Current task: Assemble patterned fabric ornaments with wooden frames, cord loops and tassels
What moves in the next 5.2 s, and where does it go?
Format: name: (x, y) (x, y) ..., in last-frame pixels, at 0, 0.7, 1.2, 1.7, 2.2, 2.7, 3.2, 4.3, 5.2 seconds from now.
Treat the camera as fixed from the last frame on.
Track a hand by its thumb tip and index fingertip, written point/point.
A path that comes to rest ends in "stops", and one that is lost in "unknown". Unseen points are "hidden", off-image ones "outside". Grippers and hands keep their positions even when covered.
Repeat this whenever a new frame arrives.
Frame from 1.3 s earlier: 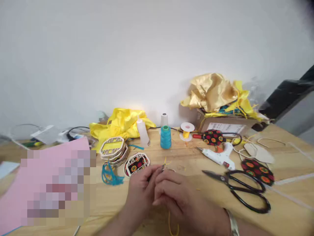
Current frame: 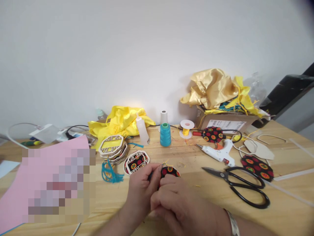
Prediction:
left hand: (162, 167)/(165, 171) (160, 164)/(163, 172) (162, 163)/(164, 172) (164, 167)/(167, 176) (163, 162)/(167, 171) (165, 162)/(167, 178) (161, 161)/(163, 167) (162, 163)/(162, 165) (160, 165)/(165, 163)
right hand: (155, 206)/(157, 216) outside (163, 165)/(161, 167) (168, 159)/(171, 167) (169, 158)/(171, 166) (169, 159)/(170, 166) (157, 188)/(155, 182) (165, 195)/(157, 203) (167, 158)/(173, 168)

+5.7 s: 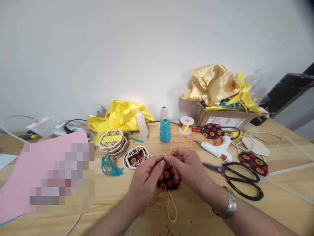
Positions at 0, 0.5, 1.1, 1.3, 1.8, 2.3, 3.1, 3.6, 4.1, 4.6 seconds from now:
teal tassel with yellow cord: (167, 157) (160, 156) (159, 155) (157, 154) (156, 154) (158, 155) (162, 157) (161, 157) (160, 157) (161, 160)
left hand: (164, 162)/(170, 158) (160, 158)/(163, 162) (159, 156)/(160, 162) (158, 154)/(159, 159) (158, 153)/(159, 155) (171, 177)/(174, 185) (162, 156)/(162, 166) (161, 156)/(162, 161) (161, 156)/(161, 163) (161, 157)/(159, 166)
right hand: (164, 155)/(169, 164) (161, 165)/(157, 169) (165, 163)/(160, 170) (165, 171)/(162, 171) (160, 191)/(159, 188) (169, 164)/(170, 171) (165, 160)/(163, 166) (163, 163)/(161, 169) (177, 146)/(175, 151) (168, 166)/(161, 167)

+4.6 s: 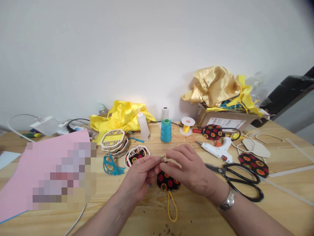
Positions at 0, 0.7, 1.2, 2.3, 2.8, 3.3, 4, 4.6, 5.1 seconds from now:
left hand: (162, 157)/(160, 166) (161, 158)/(163, 164) (161, 161)/(166, 160) (164, 158)/(166, 161) (163, 158)/(163, 165) (164, 157)/(166, 164) (165, 159)/(165, 167) stops
right hand: (169, 165)/(162, 166) (165, 161)/(162, 166) (166, 164)/(162, 171) (167, 162)/(163, 169) (168, 158)/(165, 169) (172, 161)/(170, 168) (171, 163)/(172, 168) (171, 163)/(173, 168) (174, 160)/(173, 166)

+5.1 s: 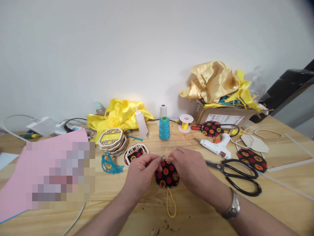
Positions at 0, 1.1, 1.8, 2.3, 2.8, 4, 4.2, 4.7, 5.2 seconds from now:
left hand: (162, 157)/(163, 166) (162, 159)/(165, 165) (161, 162)/(167, 167) (163, 162)/(167, 168) (162, 160)/(166, 167) (160, 156)/(161, 163) (160, 156)/(161, 165) (161, 156)/(163, 165) (166, 159)/(168, 157)
right hand: (172, 158)/(171, 163) (169, 159)/(170, 164) (167, 161)/(170, 168) (169, 159)/(170, 168) (166, 157)/(163, 165) (158, 193)/(153, 202) (157, 200)/(150, 207) (165, 153)/(163, 154) (166, 152)/(166, 159)

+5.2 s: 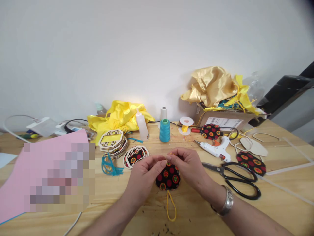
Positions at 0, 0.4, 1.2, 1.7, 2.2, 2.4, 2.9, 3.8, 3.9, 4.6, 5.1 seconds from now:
teal tassel with yellow cord: (168, 158) (167, 159) (167, 178) (164, 181) (174, 175) (169, 180) (159, 168) (163, 165) (161, 164) (169, 174) (170, 174)
large black scissors: (229, 176) (229, 176) (229, 176) (229, 176) (229, 176) (229, 176) (230, 175) (213, 202) (204, 207) (199, 208) (200, 207)
left hand: (167, 161)/(169, 159) (166, 162)/(167, 169) (174, 177)/(182, 184) (169, 169)/(170, 177) (177, 180)/(176, 198) (170, 181)/(173, 191) (158, 168)/(160, 171) (163, 165)/(163, 169) (162, 166)/(163, 169) (171, 175)/(173, 177) (171, 174)/(173, 176)
right hand: (167, 154)/(166, 162) (169, 153)/(173, 163) (176, 188)/(169, 189) (169, 221)/(169, 216) (170, 175)/(172, 187) (168, 177)/(168, 186) (236, 178)/(226, 166) (222, 234)/(208, 207) outside/(202, 223) (188, 216)/(193, 217) (188, 213)/(190, 215)

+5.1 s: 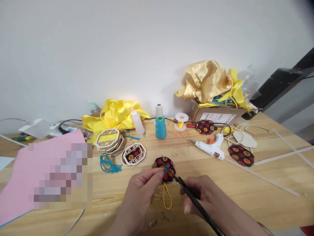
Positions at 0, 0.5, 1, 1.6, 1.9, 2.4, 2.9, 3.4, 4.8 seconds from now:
teal tassel with yellow cord: (165, 170) (164, 169) (154, 171) (165, 180) (186, 169) (154, 179) (145, 179) (142, 170) (139, 182)
large black scissors: (192, 198) (197, 188) (226, 176) stops
left hand: (166, 171)/(168, 172) (163, 169)/(166, 173) (148, 159)/(162, 168) (150, 165)/(169, 178) (156, 170)/(162, 175) (153, 169)/(157, 173) (147, 165)/(148, 168) (147, 166)/(149, 168) (143, 165)/(143, 171)
right hand: (181, 203)/(183, 205) (187, 188)/(191, 198) (228, 179)/(227, 175) (180, 174)/(181, 184) (183, 170)/(187, 187) (176, 177)/(171, 177) (183, 139)/(179, 141) (172, 160)/(171, 164) (178, 173)/(173, 154)

